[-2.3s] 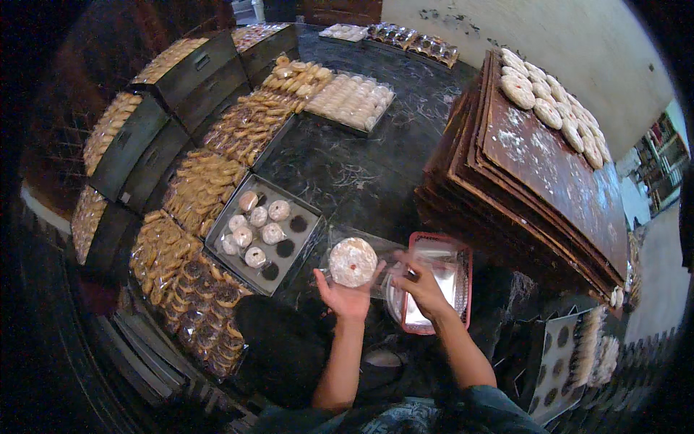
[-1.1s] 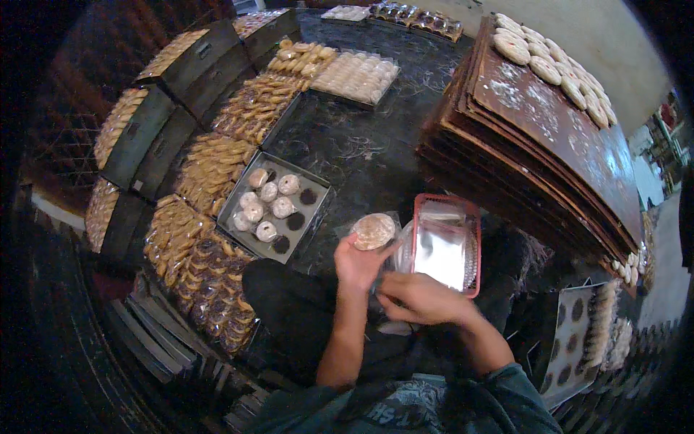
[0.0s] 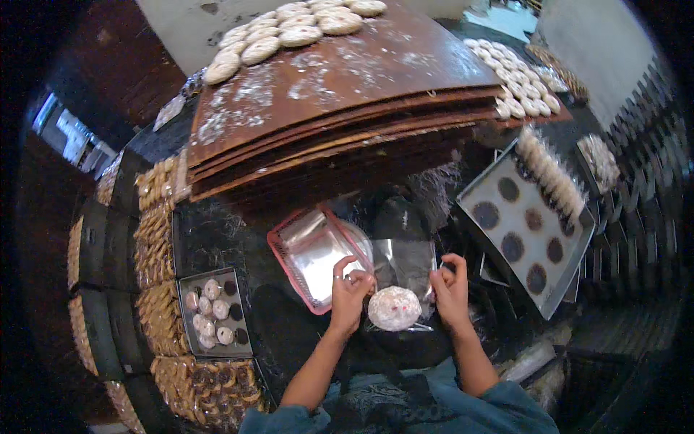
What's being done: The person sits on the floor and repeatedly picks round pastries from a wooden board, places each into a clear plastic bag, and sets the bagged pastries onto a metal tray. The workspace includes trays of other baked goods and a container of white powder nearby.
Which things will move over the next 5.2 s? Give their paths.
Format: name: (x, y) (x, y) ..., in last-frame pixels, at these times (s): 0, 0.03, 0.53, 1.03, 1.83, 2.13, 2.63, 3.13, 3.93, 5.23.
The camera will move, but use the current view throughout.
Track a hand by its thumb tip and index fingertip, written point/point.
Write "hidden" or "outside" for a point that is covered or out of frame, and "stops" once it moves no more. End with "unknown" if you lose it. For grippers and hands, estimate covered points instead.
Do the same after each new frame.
round powdered pastry: (394, 308) (399, 306) (411, 256) (389, 281) (590, 240) (581, 219) (579, 210) (575, 220) (575, 220) hidden
clear plastic bag: (399, 284) (404, 282) (412, 256) (394, 279) (593, 241) (583, 217) (581, 209) (575, 220) (575, 220) hidden
clear plastic bag: hidden hidden hidden hidden hidden hidden hidden (330, 248) (308, 299) (269, 264)
left hand: (372, 277)/(370, 268) (374, 275)/(372, 265) (375, 265)/(375, 258) (357, 283)/(358, 284) (363, 280)/(364, 271) (340, 284)/(340, 278) (324, 299)/(324, 295) (337, 300)/(335, 292) (255, 266)/(283, 236) (242, 273)/(262, 253)
right hand: (435, 270)/(432, 270) (438, 270)/(436, 268) (441, 257)/(435, 256) (422, 280)/(423, 270) (589, 240)/(593, 239) (577, 213)/(583, 219) (573, 213)/(588, 216) (325, 244)/(321, 230) (357, 318)/(322, 308) (354, 32)/outside

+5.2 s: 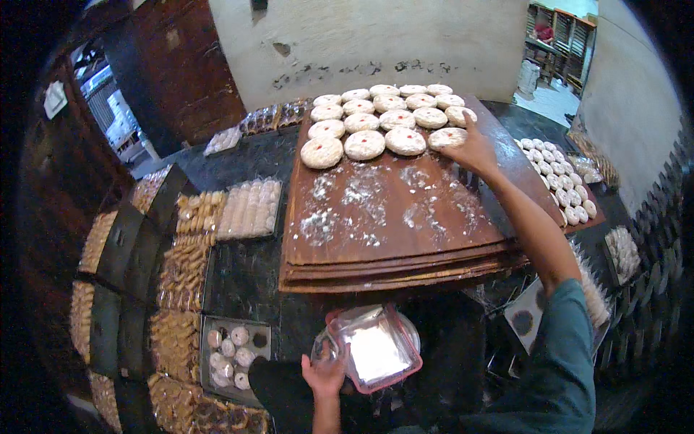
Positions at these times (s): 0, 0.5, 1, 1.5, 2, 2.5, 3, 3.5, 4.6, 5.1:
round powdered pastry: (447, 139) (339, 358) (285, 364) (279, 360) (280, 365) (268, 357) (275, 354) (290, 377) (447, 387) (448, 360)
clear plastic bag: (329, 349) (314, 345) (280, 361) (284, 364) (279, 367) (268, 365) (272, 365) (297, 385) (455, 374) (453, 361)
left hand: (300, 352)/(324, 339) (299, 364)/(318, 345) (270, 378)/(277, 363) (254, 379)/(270, 357) (253, 376)/(261, 354) (247, 374)/(262, 345) (258, 370)/(270, 343) (264, 379)/(276, 365) (436, 361)/(434, 353) (420, 373)/(409, 361)
right hand: (447, 150)/(468, 112) (361, 376)/(334, 304) (304, 377)/(274, 322) (296, 372)/(270, 327) (307, 360)/(307, 338) (309, 383)/(299, 369) (312, 405)/(306, 396) (355, 369)/(346, 359) (467, 367)/(473, 359) (464, 374)/(462, 374)

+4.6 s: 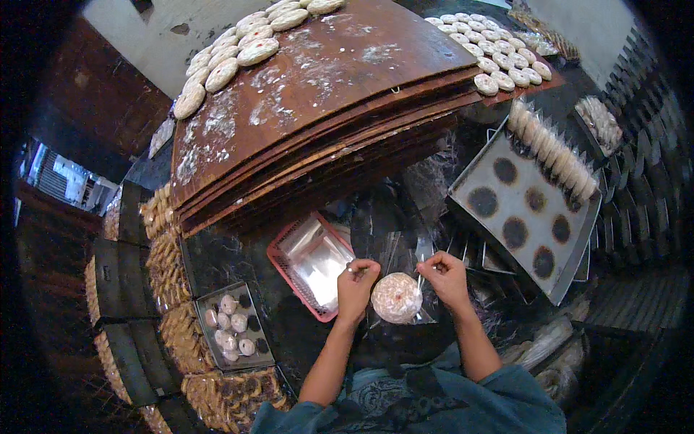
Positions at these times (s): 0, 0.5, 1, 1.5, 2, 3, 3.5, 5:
round powdered pastry: (396, 297) (382, 264) (385, 280) (438, 259) (611, 211) (586, 192) (586, 192) hidden
clear plastic bag: (399, 280) (388, 264) (389, 278) (438, 257) (612, 208) (587, 191) (587, 191) hidden
clear plastic bag: hidden hidden hidden hidden hidden hidden (329, 260) (256, 301)
left hand: (377, 268)/(373, 259) (360, 286)/(346, 275) (358, 281)/(359, 291) (399, 275)/(403, 279) (343, 282)/(343, 279) (337, 311)/(338, 307) (327, 315)/(329, 310) (228, 313)/(240, 291)
right hand: (420, 268)/(426, 257) (415, 278)/(414, 277) (416, 280)/(411, 264) (446, 273)/(446, 248) (603, 206)/(611, 210) (365, 264)/(361, 253) (327, 262)/(319, 248) (283, 163)/(276, 135)

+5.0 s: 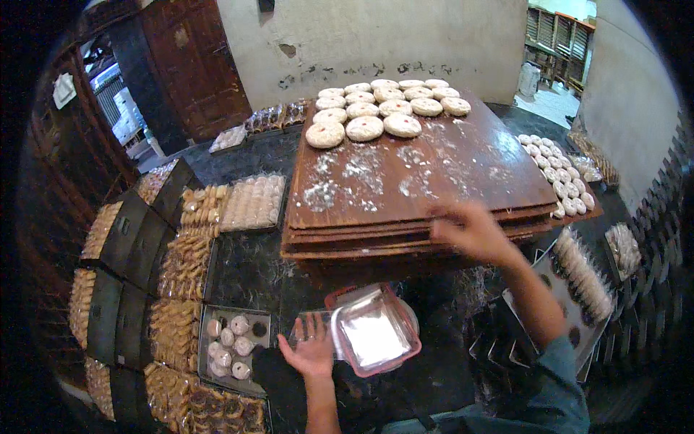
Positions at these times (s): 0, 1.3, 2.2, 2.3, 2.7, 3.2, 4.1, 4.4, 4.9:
round powdered pastry: (402, 126) (291, 320) (284, 320) (289, 314) (296, 323) (292, 342) (444, 375) (443, 372) (441, 352)
clear plastic bag: (318, 334) (303, 324) (285, 322) (293, 318) (297, 332) (301, 353) (449, 359) (447, 359) (445, 351)
left hand: (283, 334)/(303, 318) (265, 342)/(286, 320) (256, 335)/(280, 309) (260, 331)/(283, 303) (274, 335)/(289, 312) (263, 352)/(287, 334) (430, 347)/(423, 334) (433, 343)/(433, 336) (420, 358)/(411, 357)
right hand: (437, 235)/(434, 210) (305, 332)/(294, 278) (318, 350)/(304, 342) (348, 373)/(340, 368) (325, 379)/(320, 371) (365, 347)/(363, 341) (478, 352)/(483, 343) (473, 349)/(469, 347) (470, 364)/(468, 366)

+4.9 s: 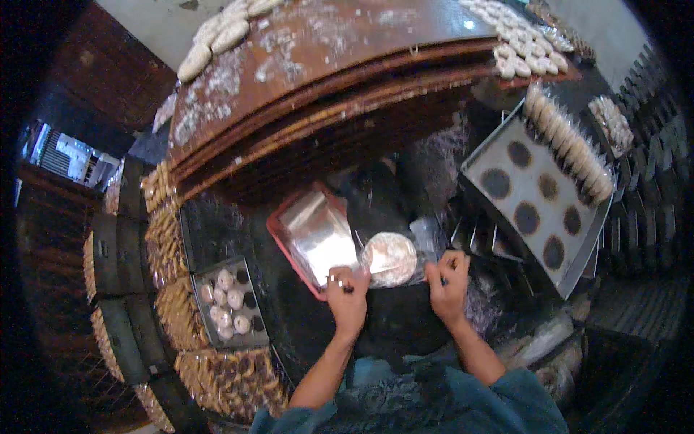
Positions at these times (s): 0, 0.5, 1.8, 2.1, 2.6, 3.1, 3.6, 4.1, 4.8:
round powdered pastry: (389, 258) (393, 265) (611, 206) (610, 204) (608, 198) stops
clear plastic bag: (395, 256) (397, 263) (613, 205) (612, 202) (608, 197) stops
clear plastic bag: hidden hidden hidden hidden hidden hidden (337, 237) (333, 232) (265, 291)
left hand: (365, 271)/(355, 272) (365, 265)/(369, 270) (318, 273)/(322, 267) (326, 268)/(328, 262) (322, 282)/(321, 274) (345, 300)/(348, 296) (338, 299)/(340, 292) (341, 298)/(342, 292) (234, 289)/(253, 267)
right hand: (431, 268)/(431, 270) (431, 271)/(417, 254) (615, 197)/(621, 200) (612, 195)/(620, 196) (590, 209)/(593, 209) (451, 195)/(448, 188) (338, 239)/(328, 223) (331, 224)/(327, 220) (306, 302)/(278, 298)

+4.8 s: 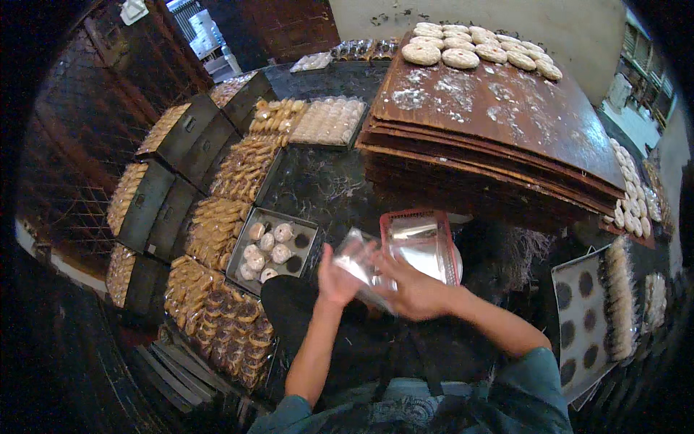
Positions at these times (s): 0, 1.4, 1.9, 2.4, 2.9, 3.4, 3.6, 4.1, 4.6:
round powdered pastry: (460, 59) (461, 58) (412, 180) (323, 255) (335, 246) (335, 230) (336, 231) (332, 242) (402, 248)
clear plastic bag: (365, 267) (365, 227) (365, 229) (331, 252) (326, 250) (334, 240) (333, 238) (339, 256) (395, 247)
left hand: (335, 247)/(365, 241) (333, 234)/(350, 222) (329, 241)/(357, 227) (292, 263)/(311, 244) (303, 257)/(333, 246) (306, 247)/(326, 226) (311, 245)/(329, 226) (311, 251)/(331, 236) (352, 249)/(379, 244)
right hand: (395, 298)/(375, 280) (459, 70)/(485, 43) (434, 199)/(429, 137) (352, 256)/(356, 211) (337, 251)/(326, 245) (367, 301)/(361, 289) (346, 297)/(343, 287) (383, 271)/(379, 265) (423, 254)/(421, 247)

